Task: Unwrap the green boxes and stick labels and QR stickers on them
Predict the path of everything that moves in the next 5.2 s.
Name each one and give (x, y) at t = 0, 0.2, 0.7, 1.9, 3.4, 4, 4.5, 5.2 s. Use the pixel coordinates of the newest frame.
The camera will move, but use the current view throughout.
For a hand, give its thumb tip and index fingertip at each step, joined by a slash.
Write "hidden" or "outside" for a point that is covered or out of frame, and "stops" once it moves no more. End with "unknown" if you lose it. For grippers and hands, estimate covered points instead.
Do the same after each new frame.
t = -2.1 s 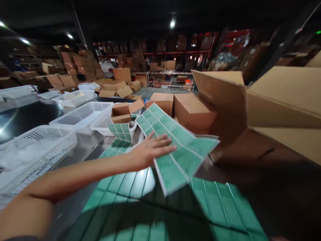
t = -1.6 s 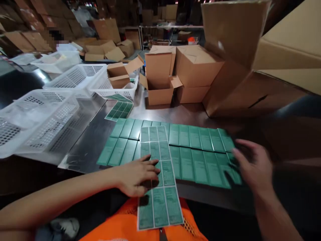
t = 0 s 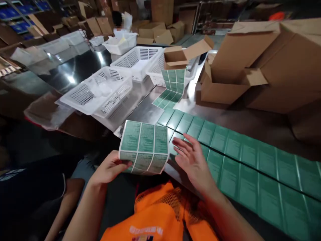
sheet of green labels: (144, 147) (143, 151) (138, 155) (133, 161) (137, 161) (139, 160) (139, 161) (140, 150)
left hand: (132, 166)/(135, 159) (132, 172)/(137, 162) (127, 153)/(123, 148) (119, 160)/(117, 155) (148, 139)/(144, 147) (148, 139)/(142, 145) (148, 140)/(142, 145) (124, 132)/(130, 144)
right hand: (176, 155)/(184, 138) (167, 144)/(176, 135) (156, 153)/(159, 146) (149, 159)/(150, 149) (156, 129)/(159, 131) (157, 129)/(160, 132) (157, 131)/(163, 126) (151, 153)/(153, 149)

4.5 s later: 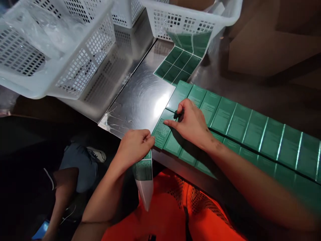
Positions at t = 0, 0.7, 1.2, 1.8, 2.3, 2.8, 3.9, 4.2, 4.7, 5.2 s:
sheet of green labels: (144, 174) (148, 169) (153, 193) (145, 180) (150, 193) (160, 190) (159, 187) (164, 180) (173, 193) (173, 189)
green label sticker: hidden hidden hidden (169, 205) (186, 150) (178, 140) (177, 140) (187, 142) stops
left hand: (153, 137)/(145, 147) (110, 143)/(126, 158) (106, 172)/(130, 181) (115, 134)/(117, 159) (165, 152)/(164, 145) (169, 145)/(162, 154) (166, 145)/(156, 155) (150, 137)/(144, 153) (132, 177)/(151, 169) (165, 192)/(167, 168)
right hand: (164, 121)/(174, 115) (166, 171)/(171, 167) (168, 183)/(166, 181) (168, 230)/outside (200, 143)/(198, 141) (183, 128)/(186, 129) (181, 129)/(192, 120) (187, 135)/(193, 128) (174, 190)/(179, 186) (184, 187)/(181, 192)

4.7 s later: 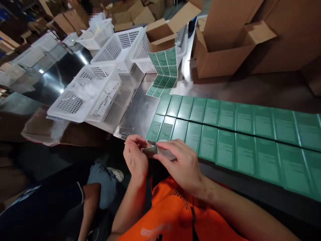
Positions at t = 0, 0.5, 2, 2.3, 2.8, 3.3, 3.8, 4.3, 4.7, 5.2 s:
sheet of green labels: (153, 151) (152, 148) (162, 171) (165, 170) (166, 168) (161, 172) (161, 152) (164, 146) (171, 153) (168, 149)
left hand: (127, 136)/(141, 142) (142, 141)/(148, 139) (173, 142)/(169, 150) (173, 142)/(169, 150) (172, 143)/(168, 149) (170, 145)/(165, 152) (139, 122)/(141, 127) (146, 136)/(128, 116) (154, 144)/(147, 147) (150, 134)/(146, 136)
right hand: (156, 153)/(156, 146) (161, 149)/(159, 152) (182, 126)/(186, 129) (182, 127)/(186, 131) (182, 128)/(186, 131) (183, 128)/(188, 122) (173, 147)/(176, 132) (176, 145)/(181, 128) (188, 146)/(186, 142) (201, 170)/(197, 175)

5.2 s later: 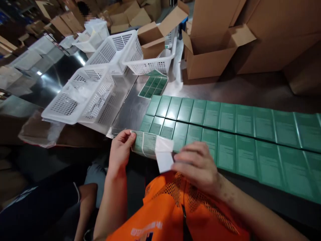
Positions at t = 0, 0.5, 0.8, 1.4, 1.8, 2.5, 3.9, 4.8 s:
sheet of green labels: (150, 147) (139, 178) (157, 181) (163, 180) (163, 179) (159, 171) (169, 186) (178, 192)
green label sticker: hidden (186, 137) (180, 137) stops
green label sticker: hidden hidden hidden hidden hidden hidden (205, 136) (194, 144)
left hand: (135, 133)/(133, 135) (153, 132)/(159, 140) (173, 144)/(168, 151) (173, 145)/(169, 153) (173, 146)/(168, 152) (151, 134)/(153, 145) (183, 142)/(180, 137) (187, 150)/(183, 157)
right hand: (177, 165)/(173, 170) (193, 129)/(197, 131) (184, 128)/(188, 130) (183, 130)/(186, 133) (183, 131)/(186, 133) (184, 134)/(186, 131) (213, 129)/(213, 130) (196, 133)/(199, 135)

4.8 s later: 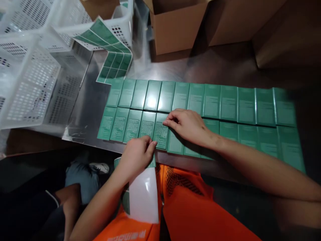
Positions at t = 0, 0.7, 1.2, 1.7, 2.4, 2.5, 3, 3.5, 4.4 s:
sheet of green labels: (143, 189) (143, 189) (134, 163) (131, 154) (122, 161) (130, 190) (152, 200) (158, 199) (161, 198)
green label sticker: hidden hidden hidden hidden (201, 142) (200, 124) (180, 134) (177, 139) (177, 139)
left hand: (154, 141)/(150, 150) (155, 141)/(151, 148) (101, 125)/(116, 141) (115, 130)/(128, 134) (112, 125)/(109, 127) (133, 131)/(135, 133) (171, 143)/(166, 152) (170, 148)/(165, 159) (170, 149)/(168, 157)
right hand: (163, 121)/(167, 123) (163, 123)/(167, 124) (149, 159)/(153, 137) (142, 144)/(129, 140) (218, 148)/(226, 150) (214, 124)/(218, 123) (186, 121)/(186, 123) (181, 127)/(181, 128) (179, 128)/(180, 128)

